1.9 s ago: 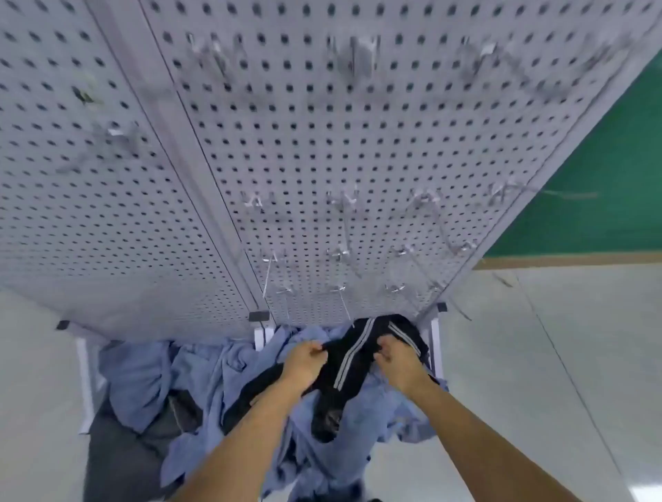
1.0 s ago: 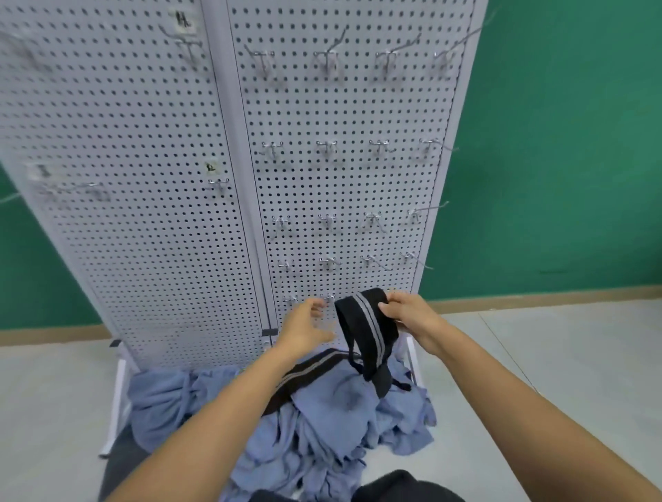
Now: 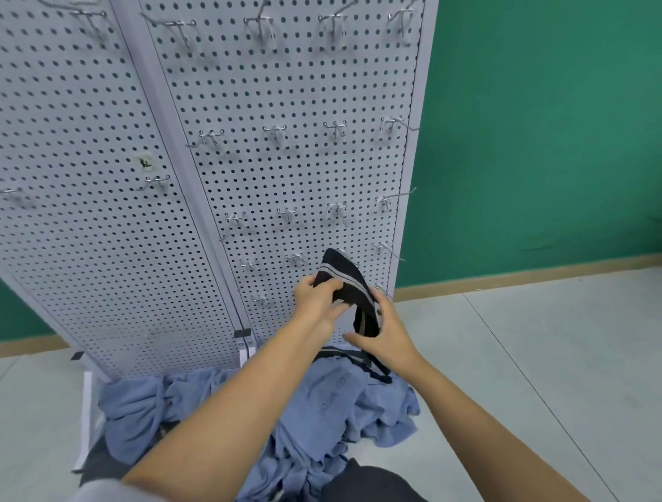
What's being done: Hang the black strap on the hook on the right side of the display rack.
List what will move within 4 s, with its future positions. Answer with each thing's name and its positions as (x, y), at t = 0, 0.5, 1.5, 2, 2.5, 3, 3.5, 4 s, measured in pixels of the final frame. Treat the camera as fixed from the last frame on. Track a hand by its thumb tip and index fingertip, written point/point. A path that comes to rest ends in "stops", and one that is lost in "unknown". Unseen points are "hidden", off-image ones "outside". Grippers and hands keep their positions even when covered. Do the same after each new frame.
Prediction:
black strap with grey stripes: (348, 282) (402, 339) (396, 296) (390, 304) (397, 307) stops
black strap with grey stripes: (333, 354) (333, 354) (333, 354) (333, 354) (333, 354) (285, 361) (294, 365) (292, 324)
left hand: (343, 287)/(340, 278) (402, 341)/(381, 315) (379, 311)/(382, 301) (378, 323)/(376, 309) (272, 349)/(275, 348) (281, 362)/(280, 362) (291, 342)/(286, 345) (296, 297)/(293, 292)
right hand: (344, 334)/(365, 291) (412, 320)/(395, 308) (413, 303)/(399, 291) (406, 311)/(401, 293) (324, 348)/(318, 338) (318, 358)/(304, 350) (321, 332)/(311, 325) (328, 285)/(319, 276)

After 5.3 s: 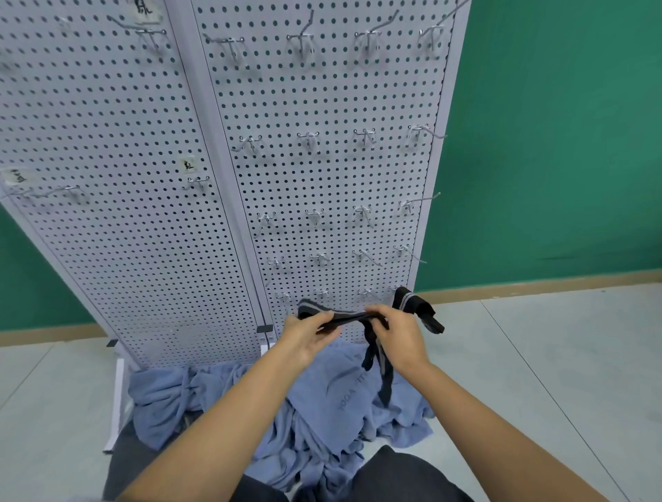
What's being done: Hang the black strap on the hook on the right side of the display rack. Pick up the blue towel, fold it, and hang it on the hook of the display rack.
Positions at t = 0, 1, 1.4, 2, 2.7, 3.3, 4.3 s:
black strap with grey stripes: (352, 317) (384, 290) (376, 300) (373, 313) stops
blue towel: (336, 393) (336, 393) (336, 393) (336, 393) (336, 393) (316, 397) (239, 347)
left hand: (336, 313)/(325, 311) (365, 297)/(370, 291) (361, 315)/(365, 302) (318, 325)/(322, 319) (274, 371)/(279, 372) (274, 376)/(267, 366) (250, 297)/(232, 288)
right hand: (375, 319)/(365, 307) (392, 293)/(383, 283) (394, 309)/(383, 297) (369, 329)/(359, 319) (314, 361)/(306, 354) (308, 362)/(298, 357) (301, 251)/(304, 252)

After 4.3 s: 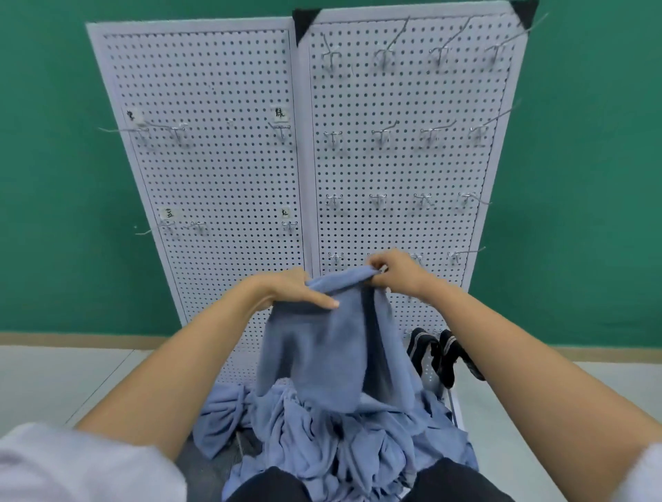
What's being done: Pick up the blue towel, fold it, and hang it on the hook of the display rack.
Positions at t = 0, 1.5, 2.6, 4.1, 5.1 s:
blue towel: (333, 342) (356, 296) (357, 301) (345, 325) (361, 315)
left hand: (340, 308)/(320, 303) (278, 228)/(285, 240) (271, 250)/(275, 234) (342, 256)/(349, 260) (347, 247)/(358, 244)
right hand: (373, 281)/(375, 282) (421, 199)/(417, 202) (447, 242)/(433, 232) (379, 280)/(380, 259) (366, 262)/(383, 267)

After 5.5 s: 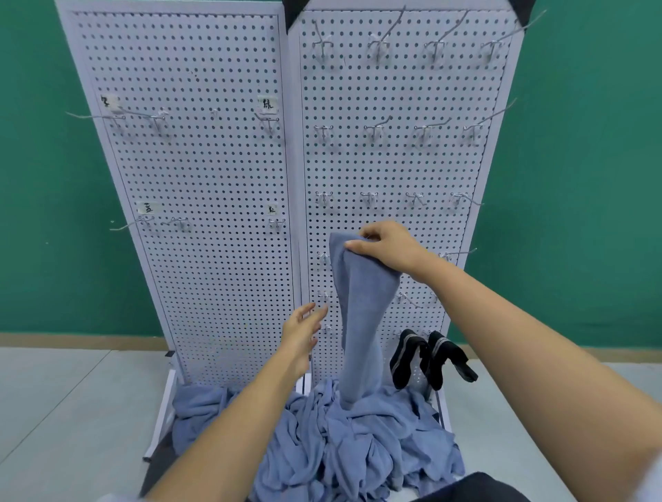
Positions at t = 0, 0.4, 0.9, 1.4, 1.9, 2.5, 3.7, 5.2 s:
blue towel: (362, 305) (363, 268) (360, 335) (351, 350) (352, 336) (356, 332) (395, 311) (369, 335)
left hand: (329, 307)/(318, 303) (321, 313)/(339, 323) (298, 329)/(304, 333) (288, 338)/(293, 339) (267, 331)/(277, 327) (298, 335)/(282, 331) (358, 316)/(359, 306) (358, 343)/(360, 331)
right hand: (346, 243)/(368, 253) (393, 189)/(398, 208) (419, 305)/(413, 312) (414, 343)/(409, 348) (429, 335)/(421, 335) (417, 321)/(417, 311) (434, 306)/(431, 297) (379, 348)/(377, 338)

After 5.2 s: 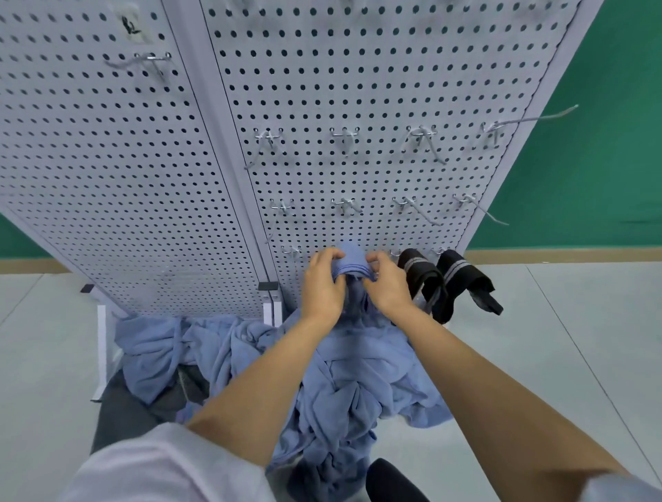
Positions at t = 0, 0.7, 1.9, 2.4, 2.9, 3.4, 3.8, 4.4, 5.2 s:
blue towel: (353, 264) (359, 306) stops
blue towel: hidden (341, 404) (338, 383) (319, 406) (293, 474) (302, 369) (302, 355) (290, 383) (301, 390)
left hand: (337, 275)/(341, 256) (302, 340)/(313, 337) (312, 324)/(316, 329) (332, 322)/(285, 324) (332, 330)/(319, 323) (270, 259)/(309, 257) (241, 235)/(281, 222) (233, 290)/(246, 282) (161, 291)/(171, 298)
right hand: (368, 279)/(366, 263) (372, 342)/(362, 330) (361, 349)/(375, 357) (367, 274)/(376, 282) (293, 262)/(279, 247) (365, 315)/(369, 309) (357, 297)/(351, 297) (406, 269)/(406, 301) (451, 275)/(440, 276)

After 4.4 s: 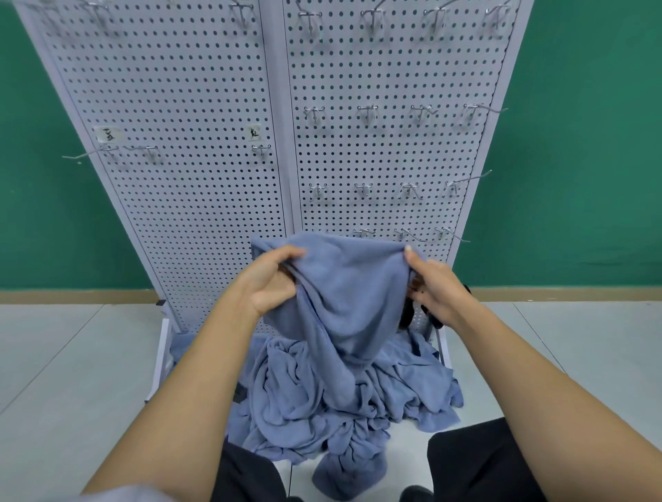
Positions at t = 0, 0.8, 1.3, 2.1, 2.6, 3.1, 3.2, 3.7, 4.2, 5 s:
blue towel: (343, 295) (346, 309) (345, 323) (346, 304) (351, 326) (347, 326) (348, 327) (354, 317) (350, 314) (353, 219)
left hand: (312, 253)/(318, 249) (263, 264)/(269, 267) (263, 259)/(266, 258) (263, 257)/(260, 263) (339, 259)/(337, 258) (350, 255)/(349, 255) (341, 259)/(347, 259) (320, 260)/(328, 257) (345, 252)/(360, 247) (309, 272)/(318, 289)
right hand: (402, 250)/(403, 268) (428, 255)/(422, 255) (428, 259)/(428, 261) (427, 250)/(444, 263) (358, 260)/(362, 259) (363, 265)/(345, 255) (367, 266)/(354, 250) (380, 260)/(382, 261) (366, 271)/(385, 276) (395, 129)/(402, 152)

